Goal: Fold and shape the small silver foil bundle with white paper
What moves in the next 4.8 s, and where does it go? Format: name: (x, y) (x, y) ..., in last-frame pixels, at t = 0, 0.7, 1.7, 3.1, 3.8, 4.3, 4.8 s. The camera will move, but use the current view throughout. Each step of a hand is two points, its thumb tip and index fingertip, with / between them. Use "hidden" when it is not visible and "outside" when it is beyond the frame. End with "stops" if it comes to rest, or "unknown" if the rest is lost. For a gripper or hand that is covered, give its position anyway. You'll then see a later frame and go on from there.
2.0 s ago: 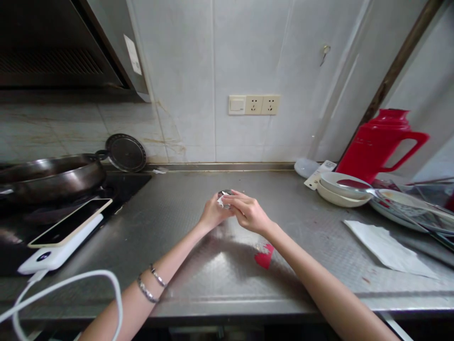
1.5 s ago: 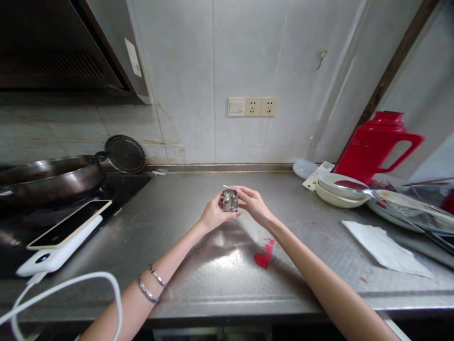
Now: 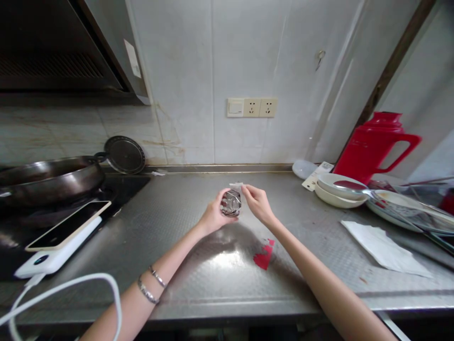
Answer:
small clear glass cup: (231, 203) (229, 205) (229, 203) (228, 200) (219, 193) (230, 203) (224, 195)
small white paper wipe: (236, 186) (227, 193) (231, 192) (245, 180) (227, 193) (226, 191) (228, 200)
left hand: (239, 220)/(231, 191) (238, 217)/(230, 191) (237, 216)/(227, 190) (239, 214)/(226, 191) (233, 201)/(225, 192) (241, 213)/(233, 196) (234, 205)/(226, 194)
right hand: (242, 187)/(239, 198) (236, 201)/(225, 197) (240, 198)/(230, 197) (252, 182)/(245, 191) (235, 197)/(226, 197) (235, 198)/(225, 192) (238, 207)/(226, 203)

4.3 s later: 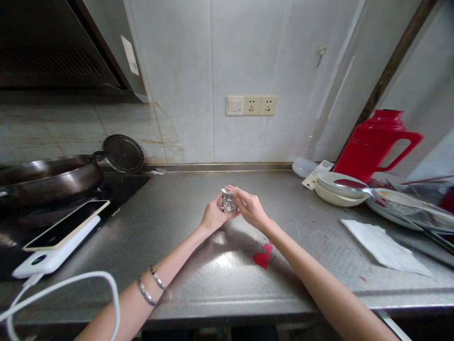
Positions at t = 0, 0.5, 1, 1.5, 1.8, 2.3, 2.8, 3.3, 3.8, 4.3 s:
small clear glass cup: (229, 202) (223, 195) (229, 199) (229, 201) (225, 201) (226, 197) (220, 193) (224, 195) (230, 196) (227, 200)
small white paper wipe: (226, 190) (228, 200) (233, 189) (235, 185) (224, 197) (237, 184) (233, 190) (233, 187) (237, 186) (235, 195)
left hand: (240, 212)/(232, 195) (233, 204)/(226, 194) (240, 210)/(232, 196) (239, 210)/(231, 201) (235, 210)/(231, 199) (237, 205)/(230, 197) (231, 199)/(225, 196) (235, 204)/(225, 191) (238, 220)/(219, 181) (237, 215)/(225, 186)
right hand: (234, 197)/(224, 192) (237, 206)/(225, 203) (238, 193)/(229, 191) (242, 190)/(234, 189) (232, 207)/(221, 201) (246, 188)/(238, 186) (241, 192)/(235, 194) (231, 197)/(228, 187) (232, 192)/(231, 190) (235, 190)/(235, 199)

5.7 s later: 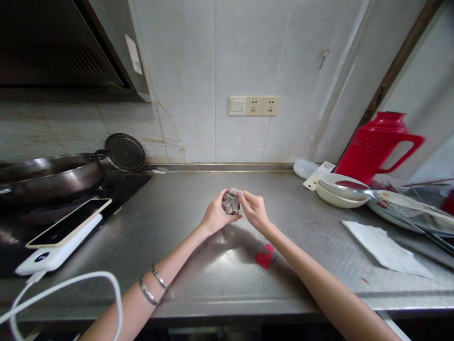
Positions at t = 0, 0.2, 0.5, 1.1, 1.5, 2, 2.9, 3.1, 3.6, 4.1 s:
small clear glass cup: (231, 203) (229, 202) (228, 201) (226, 199) (231, 202) (223, 196) (224, 199) (224, 199) (224, 198) (228, 205)
small white paper wipe: (235, 191) (232, 193) (239, 184) (223, 203) (241, 182) (231, 194) (235, 190) (231, 189) (221, 199) (235, 212)
right hand: (238, 195)/(232, 199) (237, 199)/(227, 196) (243, 190)/(236, 189) (230, 208)/(221, 209) (247, 186)/(241, 193) (238, 196)/(232, 202) (235, 191)/(239, 206) (233, 194)/(230, 207) (228, 211)/(217, 199) (244, 225)/(232, 215)

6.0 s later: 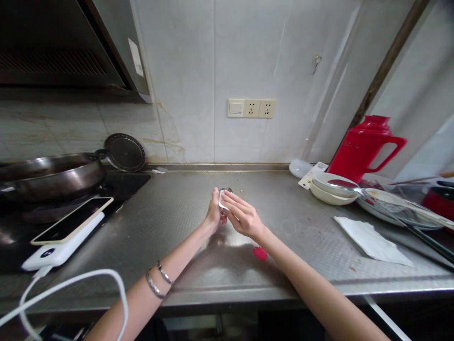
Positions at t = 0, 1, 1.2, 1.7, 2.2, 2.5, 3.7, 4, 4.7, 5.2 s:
small white paper wipe: (221, 199) (229, 194) (233, 190) (232, 191) (221, 203) (221, 207) (223, 202) (224, 206) (238, 195) (239, 183)
left hand: (216, 188)/(227, 204) (214, 190)/(225, 194) (216, 189)/(233, 197) (221, 189)/(231, 206) (216, 192)/(227, 202) (213, 190)/(227, 195) (222, 192)/(228, 201) (220, 192)/(228, 200) (213, 186)/(230, 194) (236, 206)/(224, 185)
right hand: (230, 212)/(218, 204) (236, 206)/(227, 194) (239, 200)/(231, 190) (238, 201)/(230, 190) (227, 215)/(217, 204) (228, 218)/(218, 210) (232, 211)/(222, 206) (233, 214)/(224, 209) (243, 202)/(235, 201) (241, 183)/(244, 194)

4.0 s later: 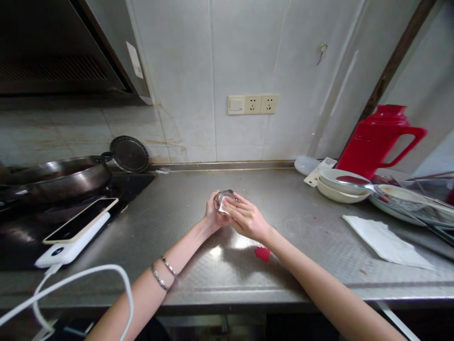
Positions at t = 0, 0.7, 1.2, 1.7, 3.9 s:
small clear glass cup: (225, 201) (222, 197) (228, 199) (229, 195) (234, 191)
small white paper wipe: (223, 206) (238, 195) (239, 182) (236, 187) (239, 183)
left hand: (220, 192)/(229, 200) (213, 186)/(231, 193) (237, 205)/(225, 184) (237, 204)/(224, 183) (241, 197)/(235, 187)
right hand: (232, 214)/(222, 209) (242, 202)/(235, 200) (242, 182)/(245, 193) (236, 186)/(231, 189) (243, 183)/(236, 181)

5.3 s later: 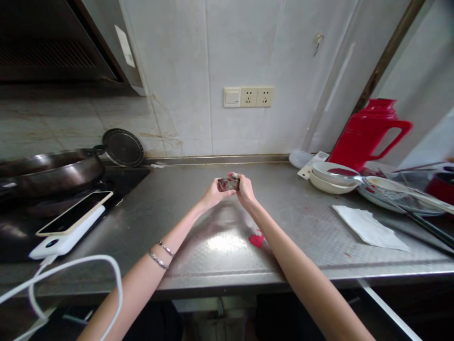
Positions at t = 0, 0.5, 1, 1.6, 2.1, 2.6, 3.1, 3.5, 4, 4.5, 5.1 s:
left hand: (235, 192)/(227, 182) (236, 193)/(223, 176) (236, 191)/(227, 179) (238, 195)/(230, 180) (233, 194)/(220, 179) (238, 197)/(230, 180) (234, 194)/(220, 178) (234, 195)/(229, 178) (233, 191)/(222, 178) (236, 195)/(230, 179) (234, 194)/(219, 177)

